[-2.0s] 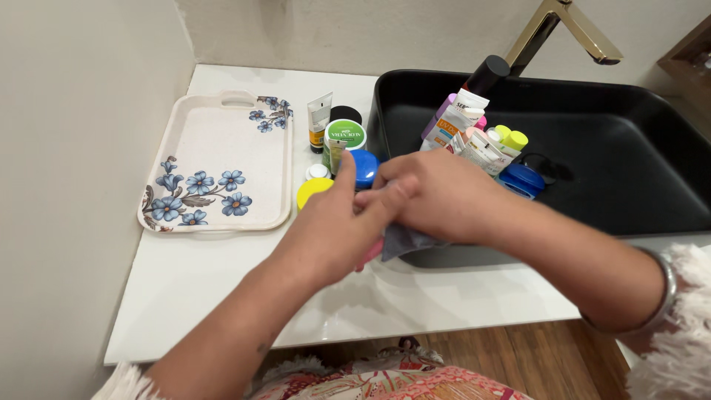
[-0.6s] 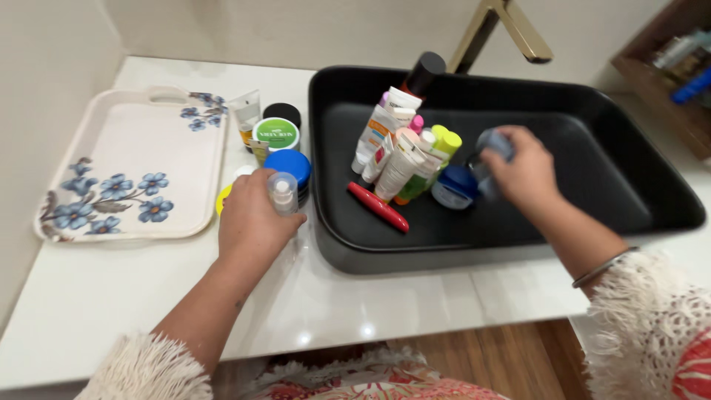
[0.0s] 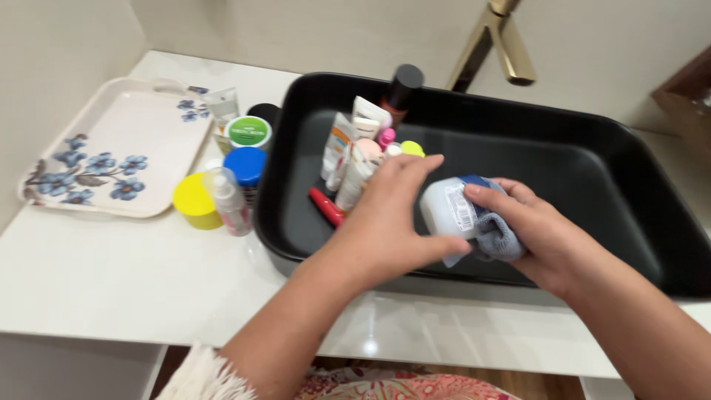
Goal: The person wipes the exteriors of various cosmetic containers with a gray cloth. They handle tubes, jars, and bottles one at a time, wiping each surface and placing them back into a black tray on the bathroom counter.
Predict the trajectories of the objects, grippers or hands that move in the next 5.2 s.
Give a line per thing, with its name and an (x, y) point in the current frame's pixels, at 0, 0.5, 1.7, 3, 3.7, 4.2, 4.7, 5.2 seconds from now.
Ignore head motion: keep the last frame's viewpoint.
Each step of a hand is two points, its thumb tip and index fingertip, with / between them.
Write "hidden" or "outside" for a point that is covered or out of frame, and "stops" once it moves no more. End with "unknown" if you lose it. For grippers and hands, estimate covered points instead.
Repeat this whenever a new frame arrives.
gray-blue cloth: (498, 233) (521, 221) (481, 184) (456, 198) (484, 204) (494, 219) (423, 216) (373, 201)
Vaseline jar with blue lid: (455, 206) (504, 242) (469, 200) hidden hidden (451, 211) (414, 243) (234, 168)
left hand: (458, 247)/(434, 157) (497, 285)/(480, 197) (453, 149)/(470, 173) (379, 131)/(453, 148) (423, 144)/(497, 171) (396, 158)/(474, 174) (404, 163)/(347, 162) (271, 168)/(235, 141)
right hand: (478, 186)/(473, 187) (506, 152)/(488, 182) (493, 134)/(474, 158) (452, 232)/(434, 183) (457, 231)/(467, 194) (502, 207)/(481, 185) (415, 155)/(410, 172) (365, 154)/(361, 186)

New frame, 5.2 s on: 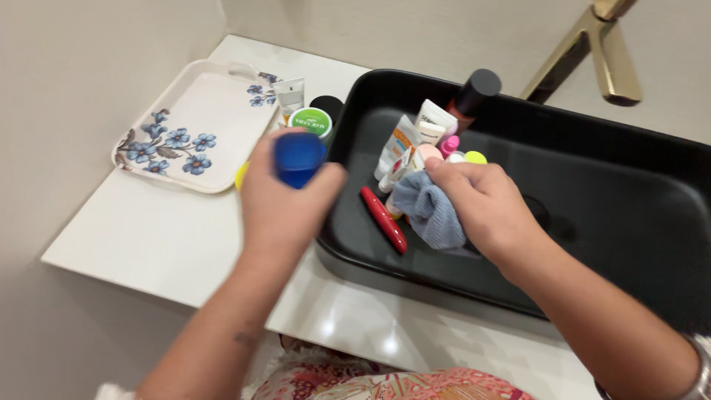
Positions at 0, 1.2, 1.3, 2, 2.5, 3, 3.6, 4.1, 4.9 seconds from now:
gray-blue cloth: (431, 211) (519, 254) (507, 256) (503, 281) (496, 250) (549, 209) (545, 245) (528, 246) (542, 248)
Vaseline jar with blue lid: (298, 159) (252, 207) (261, 215) stops
blue lip balm stick: hidden (488, 237) (489, 238) (466, 231) (492, 230) (524, 228) (506, 205) (498, 197) (503, 218)
left hand: (334, 164)/(301, 131) (267, 212)/(221, 181) (255, 207)/(213, 177) (465, 225)/(468, 236) (493, 225)/(506, 215) (518, 249)/(513, 221) (514, 212)/(504, 204) (506, 199)/(499, 193) (524, 226)/(507, 193)
right hand: (432, 162)/(419, 193) (499, 227)/(535, 230) (486, 231)/(523, 240) (480, 243)/(472, 258) (503, 240)/(494, 207) (572, 168)/(540, 173) (529, 234)/(541, 207) (527, 234)/(520, 220) (551, 223)/(525, 207)

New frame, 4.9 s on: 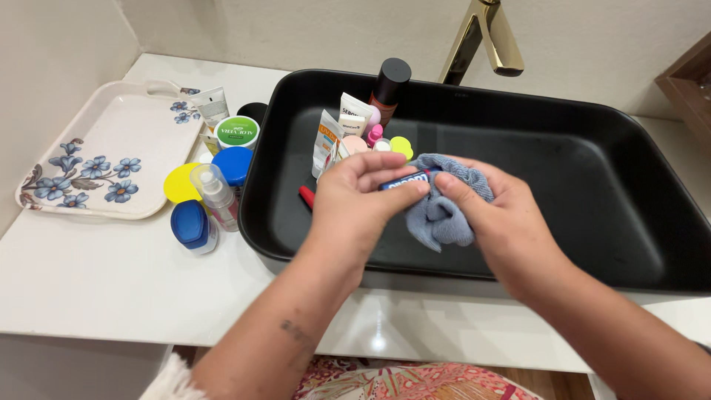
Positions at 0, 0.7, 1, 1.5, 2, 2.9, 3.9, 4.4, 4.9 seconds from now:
gray-blue cloth: (444, 206) (433, 226) (423, 206) (450, 231) (443, 230) (295, 173) (301, 228) (386, 231) (440, 238)
blue lip balm stick: (404, 183) (388, 173) (394, 210) (401, 217) (397, 212) (213, 140) (211, 141) (201, 141) (201, 141)
white tube with yellow cap: (338, 174) (338, 174) (338, 174) (338, 174) (338, 174) (338, 174) (338, 174) (336, 154) (332, 130)
left hand: (423, 187)/(408, 160) (383, 165)/(397, 167) (385, 190)/(390, 192) (408, 220)/(401, 194) (385, 189)/(388, 216) (221, 169)/(210, 160) (208, 151)/(209, 143) (337, 163)/(315, 116) (353, 138)/(324, 100)
right hand: (445, 180)/(427, 171) (439, 196)/(425, 199) (418, 226)/(405, 185) (429, 203)/(413, 207) (425, 222)/(411, 197) (292, 140)/(282, 148) (300, 220)/(311, 195) (390, 218)/(389, 197) (456, 226)/(438, 202)

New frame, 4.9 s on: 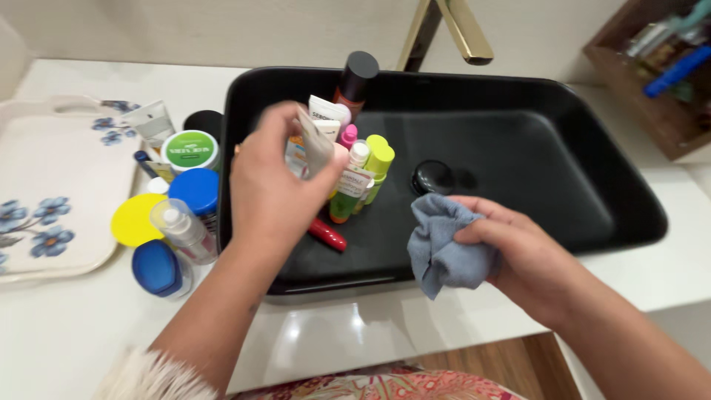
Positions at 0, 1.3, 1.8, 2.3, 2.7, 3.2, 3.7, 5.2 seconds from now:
gray-blue cloth: (447, 247) (413, 217) (406, 162) (410, 179) (414, 201) (440, 177) (456, 183) (424, 254)
white tube with yellow cap: (315, 144) (358, 192) (380, 199) (385, 212) (387, 231) (388, 248) (391, 251) (336, 198)
left hand: (346, 155)/(308, 116) (326, 156)/(384, 156) (364, 143)/(393, 172) (352, 138)/(391, 148) (354, 146)/(404, 171) (386, 152)/(432, 232) (402, 181)/(442, 246) (293, 158)/(345, 163)
right hand: (463, 234)/(437, 208) (395, 212)/(384, 197) (393, 144)/(384, 137) (412, 194)/(397, 164) (417, 217)/(400, 186) (419, 189)/(399, 164) (447, 192)/(434, 173) (418, 274)/(398, 237)

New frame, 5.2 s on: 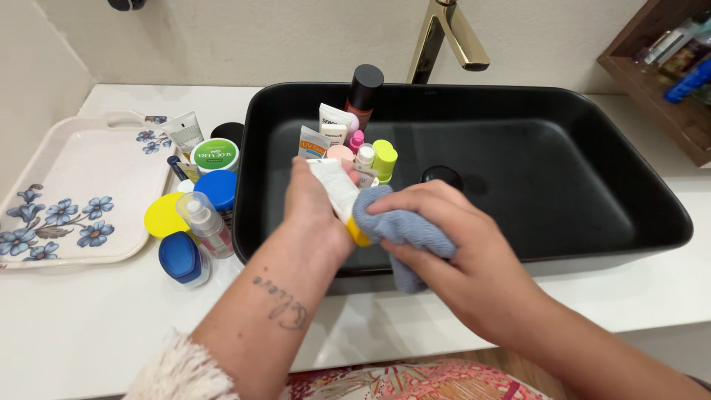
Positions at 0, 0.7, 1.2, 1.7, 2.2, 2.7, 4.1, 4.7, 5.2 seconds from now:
gray-blue cloth: (402, 231) (459, 181) (473, 174) (483, 166) (470, 190) (460, 208) (377, 208) (387, 206) (407, 215)
white tube with yellow cap: (339, 196) (393, 142) (431, 121) (425, 157) (434, 158) (413, 149) (180, 102) (173, 98) (173, 98)
white tube with orange and blue label: (312, 144) (312, 144) (312, 144) (312, 144) (312, 144) (312, 144) (312, 144) (312, 144) (274, 127)
left hand: (297, 156)/(344, 161) (341, 99)/(377, 100) (457, 126)/(419, 84) (373, 135)/(383, 145) (438, 194)/(439, 133) (402, 166)/(408, 134) (176, 99)/(182, 98) (279, 138)/(280, 115) (279, 123)/(268, 126)
right hand: (397, 251)/(378, 215) (464, 169)/(461, 148) (487, 142)/(446, 164) (464, 167)/(477, 134) (459, 159)/(441, 192) (443, 189)/(442, 205) (373, 169)/(367, 200) (382, 171)/(374, 201) (412, 174)/(395, 211)

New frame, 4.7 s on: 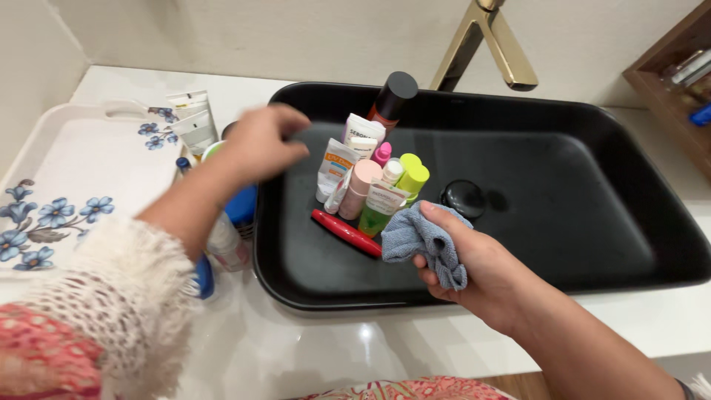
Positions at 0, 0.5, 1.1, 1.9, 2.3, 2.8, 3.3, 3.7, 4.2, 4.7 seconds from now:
gray-blue cloth: (428, 242) (451, 254) (414, 207) (427, 216) (443, 169) (445, 207) (435, 197) (455, 135) (466, 183) (418, 193)
white tube with orange and blue label: (334, 168) (304, 144) (393, 212) (407, 224) (414, 219) (410, 215) (422, 238) (420, 228) (415, 247) (398, 216)
left hand: (301, 150)/(303, 124) (308, 139)/(293, 140) (362, 169)/(406, 176) (382, 184)/(423, 193) (405, 179)/(433, 213) (381, 172)/(425, 176) (389, 176)/(440, 197) (420, 194)/(438, 201) (423, 213)/(438, 214) (385, 169)/(401, 162)
right hand: (426, 205)/(411, 233) (461, 212)/(436, 248) (413, 220)/(397, 187) (422, 224)/(410, 205) (435, 166)/(439, 143) (437, 212)/(424, 193) (426, 201)/(422, 170) (454, 121)/(441, 127) (455, 178)/(435, 172) (414, 203)/(405, 175)

